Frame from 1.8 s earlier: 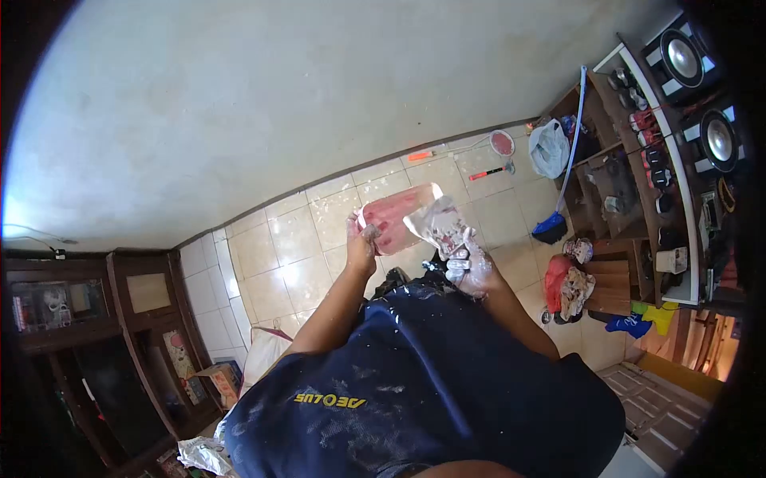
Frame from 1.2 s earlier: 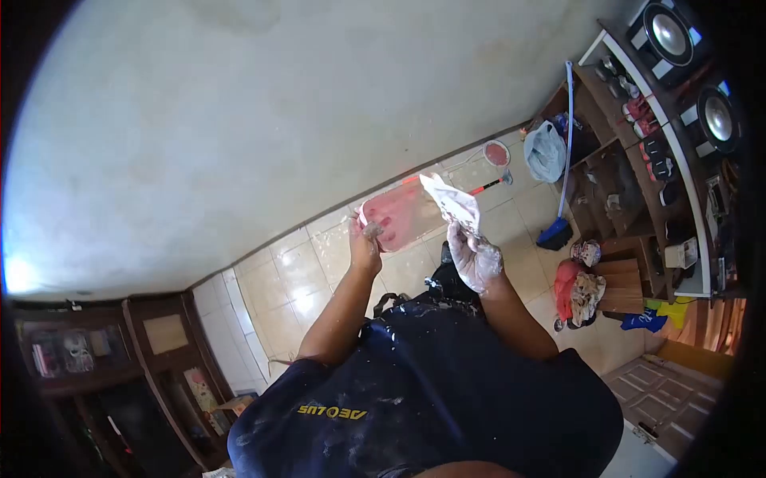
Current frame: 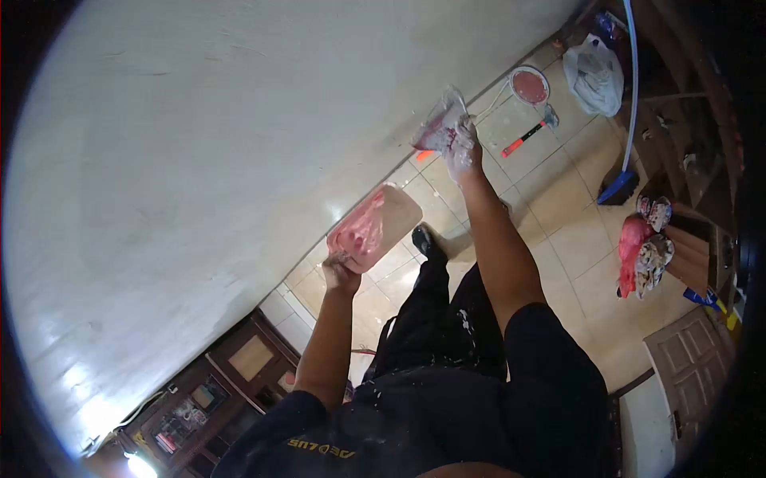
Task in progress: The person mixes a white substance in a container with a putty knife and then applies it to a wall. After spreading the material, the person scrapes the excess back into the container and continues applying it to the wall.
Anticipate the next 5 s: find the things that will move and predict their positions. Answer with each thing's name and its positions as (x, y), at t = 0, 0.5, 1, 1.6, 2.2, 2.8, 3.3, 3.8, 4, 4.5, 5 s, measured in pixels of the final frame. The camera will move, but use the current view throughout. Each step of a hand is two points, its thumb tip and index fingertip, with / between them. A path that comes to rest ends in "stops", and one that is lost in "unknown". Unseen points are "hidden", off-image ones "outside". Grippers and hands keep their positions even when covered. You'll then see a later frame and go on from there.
plaster-covered red putty knife: (443, 124) (439, 103) (426, 78) (410, 113) (432, 119) (427, 97) (449, 87) (451, 84) (441, 80) (426, 91) (436, 89)
left hand: (341, 250)/(343, 231) (329, 249)/(335, 230) (328, 240)/(341, 227) (347, 244)/(345, 229) (330, 243)/(340, 227) (320, 241)/(341, 224) (338, 239)/(344, 225) (326, 241)/(342, 224) (325, 242)/(342, 225) (328, 239)/(340, 223) (334, 241)/(341, 222)
right hand: (458, 120)/(457, 112) (455, 101)/(447, 93) (446, 82)/(437, 78) (425, 110)/(427, 112) (449, 118)/(445, 113) (447, 95)/(437, 92) (461, 87)/(454, 81) (466, 83)/(455, 78) (450, 74)/(447, 70) (435, 88)/(437, 85) (441, 83)/(447, 77)

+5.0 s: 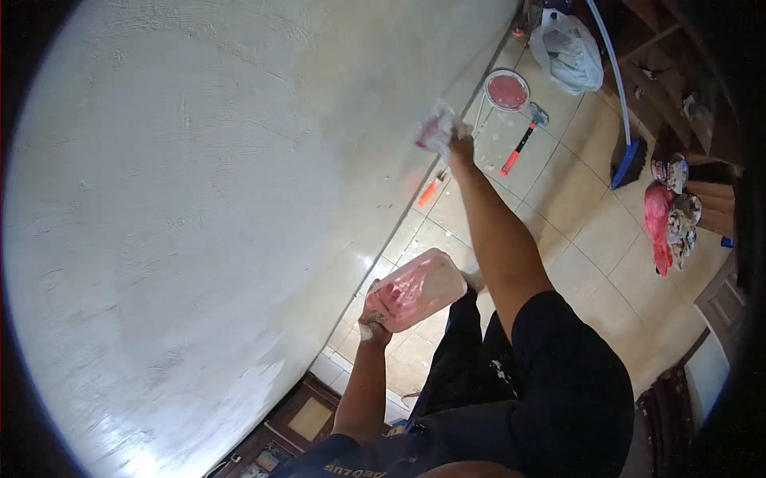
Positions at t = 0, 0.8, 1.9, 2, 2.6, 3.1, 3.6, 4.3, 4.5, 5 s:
pink translucent plastic container: (415, 290) (414, 289) (442, 386) (437, 405) (349, 466) (335, 477) outside outside outside (359, 471)
plaster-covered red putty knife: (439, 130) (381, 107) (521, 359) (522, 341) (593, 360) outside outside outside outside (385, 452)
left hand: (377, 301)/(379, 281) (366, 298)/(378, 279) (409, 437)/(380, 388) (407, 450)/(371, 403) outside/(319, 457) outside/(305, 465) outside/(311, 477) outside outside outside/(338, 466)
right hand: (442, 122)/(446, 115) (397, 112)/(402, 104) (547, 343)/(535, 325) (538, 338)/(541, 309) (596, 343)/(572, 384) outside outside outside outside (403, 455)/(410, 462)

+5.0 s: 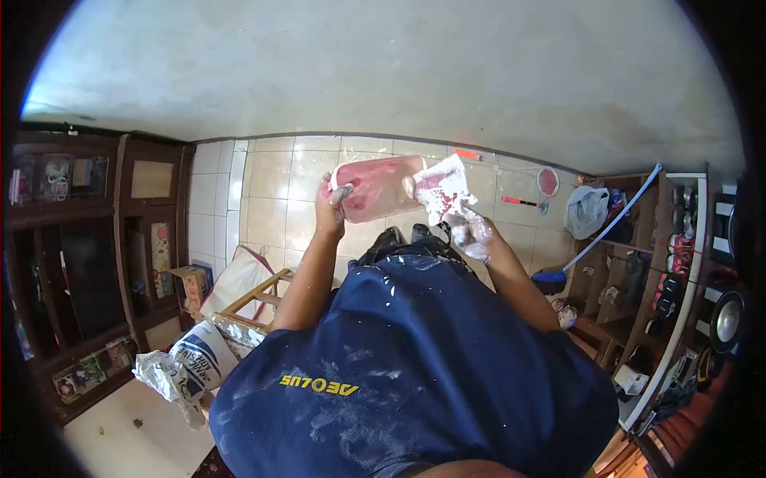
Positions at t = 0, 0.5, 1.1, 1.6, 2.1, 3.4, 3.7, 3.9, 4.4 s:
pink translucent plastic container: (382, 188) (406, 175) (395, 157) (292, 146) (276, 132) (267, 127) stops
plaster-covered red putty knife: (443, 189) (462, 183) (452, 166) (382, 120) (377, 86) (392, 96) (399, 88) (399, 98) (401, 90)
left hand: (349, 189)/(340, 170) (375, 176)/(361, 153) (365, 160)/(360, 141) (261, 151)/(267, 138) (241, 128)/(259, 113) (247, 121)/(261, 102) (245, 110)/(264, 100) (246, 108)/(265, 101) (251, 101)/(264, 103)
right hand: (463, 201)/(454, 214) (504, 193)/(472, 190) (467, 185)/(464, 171) (389, 124)/(378, 123) (384, 87)/(391, 89) (398, 99)/(396, 99) (402, 93)/(402, 92) (402, 102)/(402, 101) (402, 96)/(404, 95)

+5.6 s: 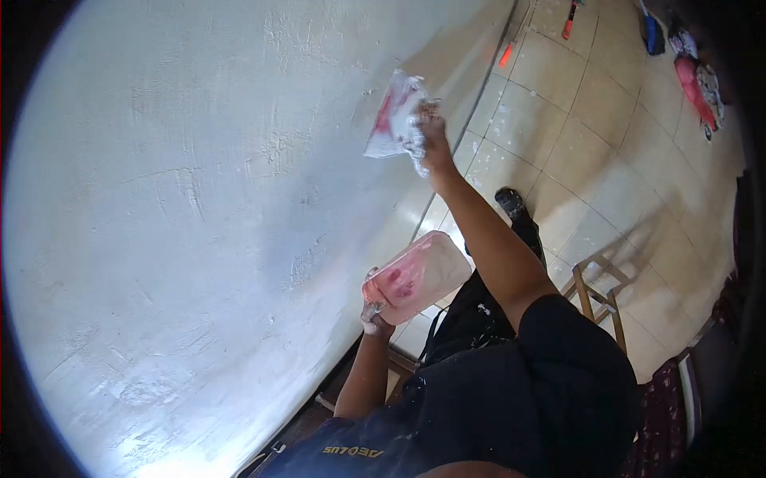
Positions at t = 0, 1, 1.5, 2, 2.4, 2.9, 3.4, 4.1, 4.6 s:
plaster-covered red putty knife: (399, 117) (415, 115) (425, 126) (426, 101) (437, 135) (459, 138) (427, 110) (421, 99) (467, 139)
left hand: (410, 293)/(385, 268) (402, 300)/(384, 271) (405, 295)/(385, 270) (384, 286)/(385, 271) (386, 282)/(386, 270) (391, 289)/(380, 271) (376, 305)/(375, 276) (371, 300)/(374, 274) (397, 295)/(383, 273)
right hand: (413, 122)/(415, 118) (418, 126)/(417, 115) (431, 128)/(426, 123) (437, 102)/(432, 98) (443, 141)/(446, 136) (466, 131)/(440, 139) (421, 111)/(424, 102) (419, 100)/(419, 87) (473, 137)/(461, 143)

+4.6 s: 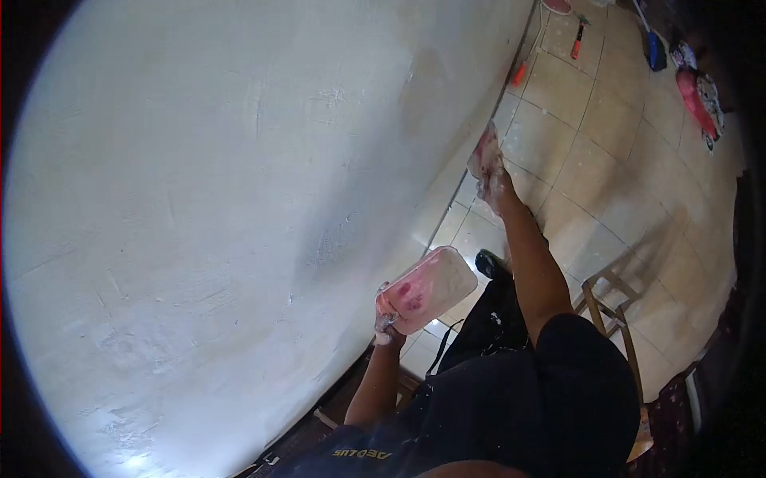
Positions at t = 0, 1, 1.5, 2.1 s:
pink translucent plastic container: (427, 290) (440, 251) (449, 281) (476, 240)
plaster-covered red putty knife: (486, 155) (545, 216) (546, 122) (507, 57)
left hand: (413, 306)/(399, 284) (411, 309)/(409, 255) (423, 334)/(425, 286) (466, 298)/(449, 252)
right hand: (492, 153)/(480, 159) (558, 210)/(541, 236) (570, 138)/(561, 143) (521, 69)/(515, 75)

